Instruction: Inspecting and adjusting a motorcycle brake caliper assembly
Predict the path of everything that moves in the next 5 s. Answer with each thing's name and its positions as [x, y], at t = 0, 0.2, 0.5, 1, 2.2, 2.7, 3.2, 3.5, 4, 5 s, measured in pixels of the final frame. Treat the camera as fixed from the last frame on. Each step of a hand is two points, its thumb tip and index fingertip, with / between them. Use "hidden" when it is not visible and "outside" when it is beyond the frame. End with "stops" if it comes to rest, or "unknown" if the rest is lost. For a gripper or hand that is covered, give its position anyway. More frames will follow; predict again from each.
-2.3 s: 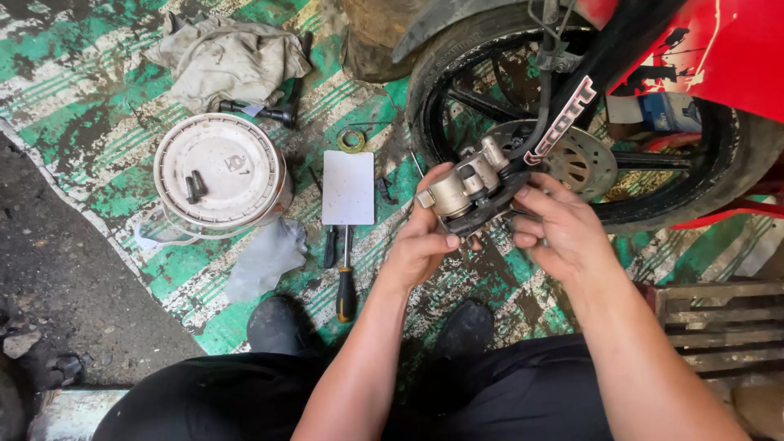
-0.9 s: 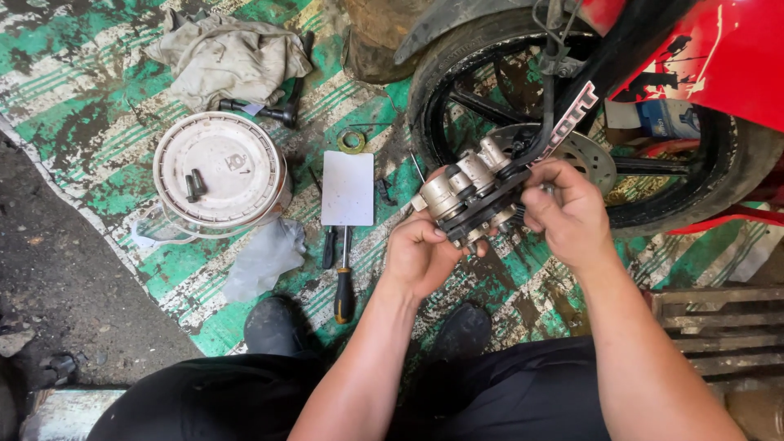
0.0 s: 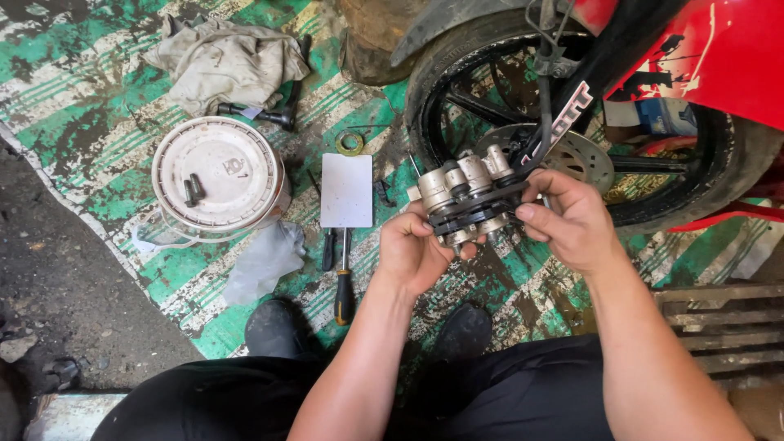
metal hex key: [545, 201] [549, 206] [550, 206] [543, 203] [560, 242] [532, 245] [529, 235] [531, 236] [536, 237] [532, 251]
left hand: [431, 229]/[433, 216] [433, 235]/[453, 201] [443, 238]/[466, 184] [446, 242]/[455, 168] [443, 233]/[464, 202] [413, 237]/[442, 163] [432, 240]/[453, 167] [437, 240]/[459, 164] [445, 245]/[457, 166] [467, 247]/[455, 169]
right hand: [522, 211]/[527, 204] [522, 217]/[530, 208] [524, 216]/[531, 199] [522, 212]/[526, 193] [535, 207]/[535, 199] [506, 210]/[503, 191] [515, 212]/[511, 185] [519, 211]/[517, 185] [521, 211]/[518, 182] [501, 223]/[506, 200]

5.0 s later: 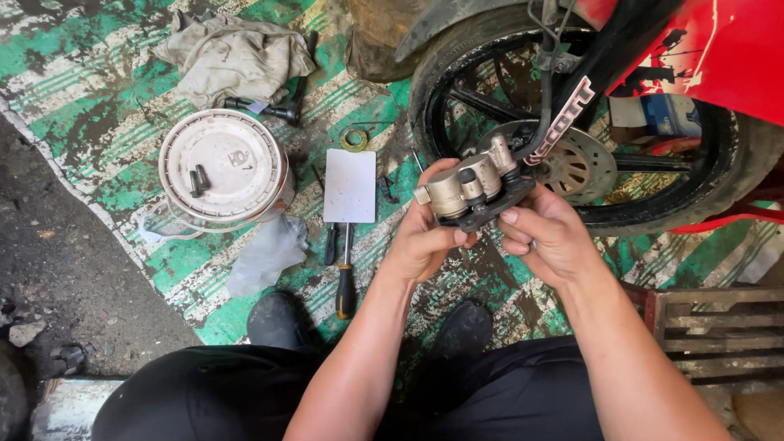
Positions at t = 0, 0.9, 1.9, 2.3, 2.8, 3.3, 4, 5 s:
metal hex key: [532, 245] [531, 245] [519, 239] [515, 244] [514, 245] [512, 243] hidden [523, 259]
left hand: [466, 240]/[456, 163] [485, 243]/[456, 164] [469, 229]/[470, 182] [474, 231]/[472, 188] [474, 234]/[447, 167] [477, 233]/[448, 168] [492, 241]/[459, 167] [473, 231]/[461, 163]
right hand: [502, 217]/[506, 194] [504, 217]/[508, 195] [494, 205]/[491, 180] [490, 204]/[485, 186] [490, 204]/[486, 185] [491, 200]/[487, 188] [487, 207]/[488, 200] [494, 225]/[489, 196]

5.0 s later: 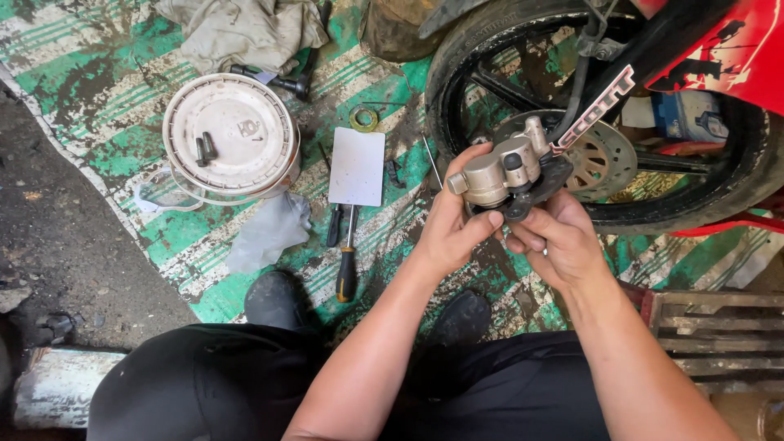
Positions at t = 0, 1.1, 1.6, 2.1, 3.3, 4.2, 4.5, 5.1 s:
silver brake caliper with black bracket: [507, 172] [454, 161] [464, 157] [467, 164] [471, 165] [464, 162] [464, 163] [460, 167]
metal hex key: [544, 250] [549, 230] [534, 211] [555, 219] [548, 223] [519, 210] [518, 209] [512, 206]
left hand: [501, 218]/[491, 146] [441, 161]/[462, 166] [456, 156]/[470, 163] [462, 157]/[471, 164] [474, 185]/[474, 163] [472, 180]/[470, 166] [473, 183]/[472, 169] [458, 174]/[466, 165]
right hand: [516, 214]/[512, 184] [548, 243]/[528, 201] [549, 221]/[531, 198] [520, 191]/[524, 178] [512, 204]/[517, 176] [525, 218]/[523, 211] [520, 217]/[514, 223] [513, 211]/[509, 200]

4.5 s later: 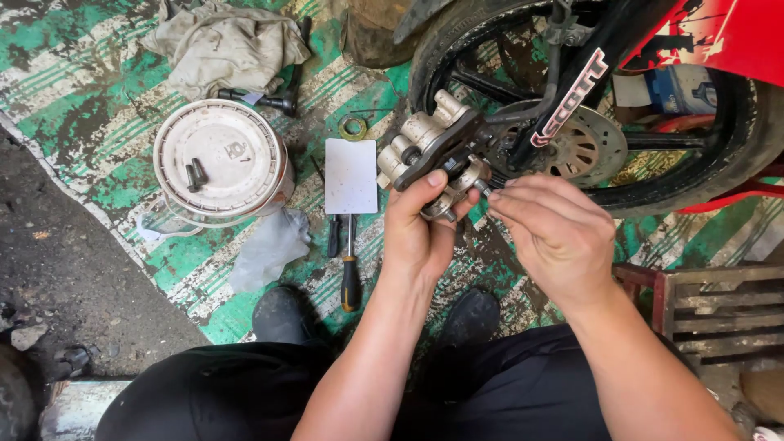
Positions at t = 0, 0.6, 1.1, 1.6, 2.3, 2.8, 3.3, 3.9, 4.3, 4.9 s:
silver brake caliper with black bracket: [435, 153] [433, 157] [449, 165] [480, 196] [493, 211] [486, 212] [490, 215] [486, 216] [487, 214] [493, 225]
left hand: [445, 171]/[444, 158] [431, 164]/[440, 155] [422, 182]/[446, 172] [491, 216]/[484, 123] [495, 215]/[505, 143] [494, 216]/[511, 144] [497, 218]/[518, 151] [495, 215]/[503, 153] [471, 224]/[494, 149] [491, 263]/[509, 168]
right hand: [493, 200]/[486, 206] [489, 196]/[484, 185] [469, 183]/[471, 170] [513, 209]/[500, 191] [533, 213]/[503, 187] [527, 221]/[495, 192] [524, 228]/[496, 197] [520, 224]/[493, 196] [521, 228]/[493, 181] [497, 243]/[504, 218]

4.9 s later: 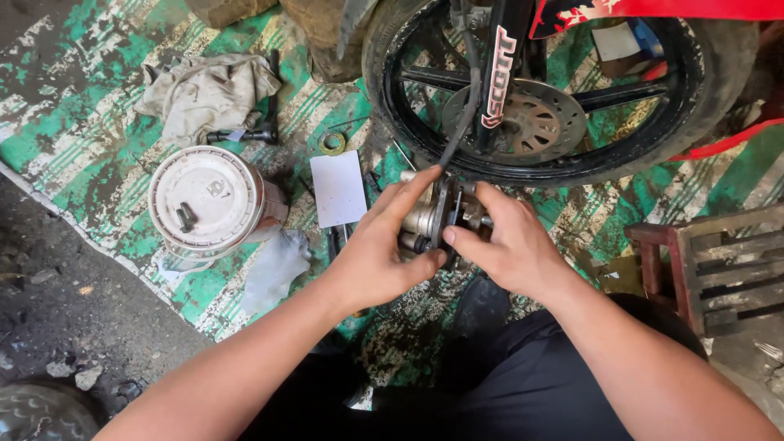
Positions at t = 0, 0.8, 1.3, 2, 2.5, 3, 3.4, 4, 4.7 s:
silver brake caliper with black bracket: [441, 220] [434, 211] [422, 198] [400, 176] [408, 193] [405, 195] [397, 189] [394, 183] [403, 196]
left hand: [439, 258]/[439, 164] [442, 254]/[442, 166] [404, 207]/[404, 142] [376, 168]/[398, 137] [431, 218]/[406, 136] [420, 197]/[404, 137] [407, 180]/[396, 129] [411, 180]/[397, 130] [414, 198]/[403, 139]
right hand: [451, 236]/[459, 210] [438, 229]/[451, 202] [498, 228]/[463, 175] [481, 197]/[472, 196] [443, 194]/[458, 225] [447, 195]/[464, 231] [498, 192]/[483, 181] [408, 221]/[437, 239] [431, 237]/[449, 266]

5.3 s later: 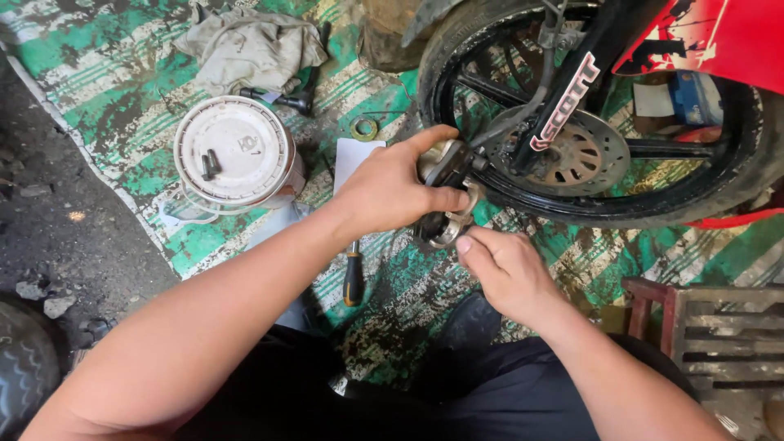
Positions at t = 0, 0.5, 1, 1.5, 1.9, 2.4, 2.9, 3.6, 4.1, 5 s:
silver brake caliper with black bracket: [448, 191] [433, 174] [427, 168] [427, 154] [417, 131] [442, 172] [453, 183] stops
metal hex key: hidden hidden hidden hidden [453, 202] [530, 219] [485, 184] [474, 173] [458, 167] [460, 171]
left hand: [468, 201]/[458, 135] [406, 193]/[392, 166] [417, 186]/[406, 173] [418, 175]/[392, 156] [410, 157]/[384, 127] [434, 210]/[423, 147] [432, 215]/[438, 156] [435, 227]/[446, 155] [431, 222]/[443, 153] [435, 220]/[447, 157]
right hand: [464, 240]/[468, 267] [446, 226]/[436, 247] [440, 216]/[434, 241] [432, 211]/[427, 249] [469, 214]/[454, 234] [534, 184]/[520, 173] [516, 178]/[506, 172] [492, 176]/[491, 159] [461, 168]/[465, 162] [472, 169]/[463, 161]

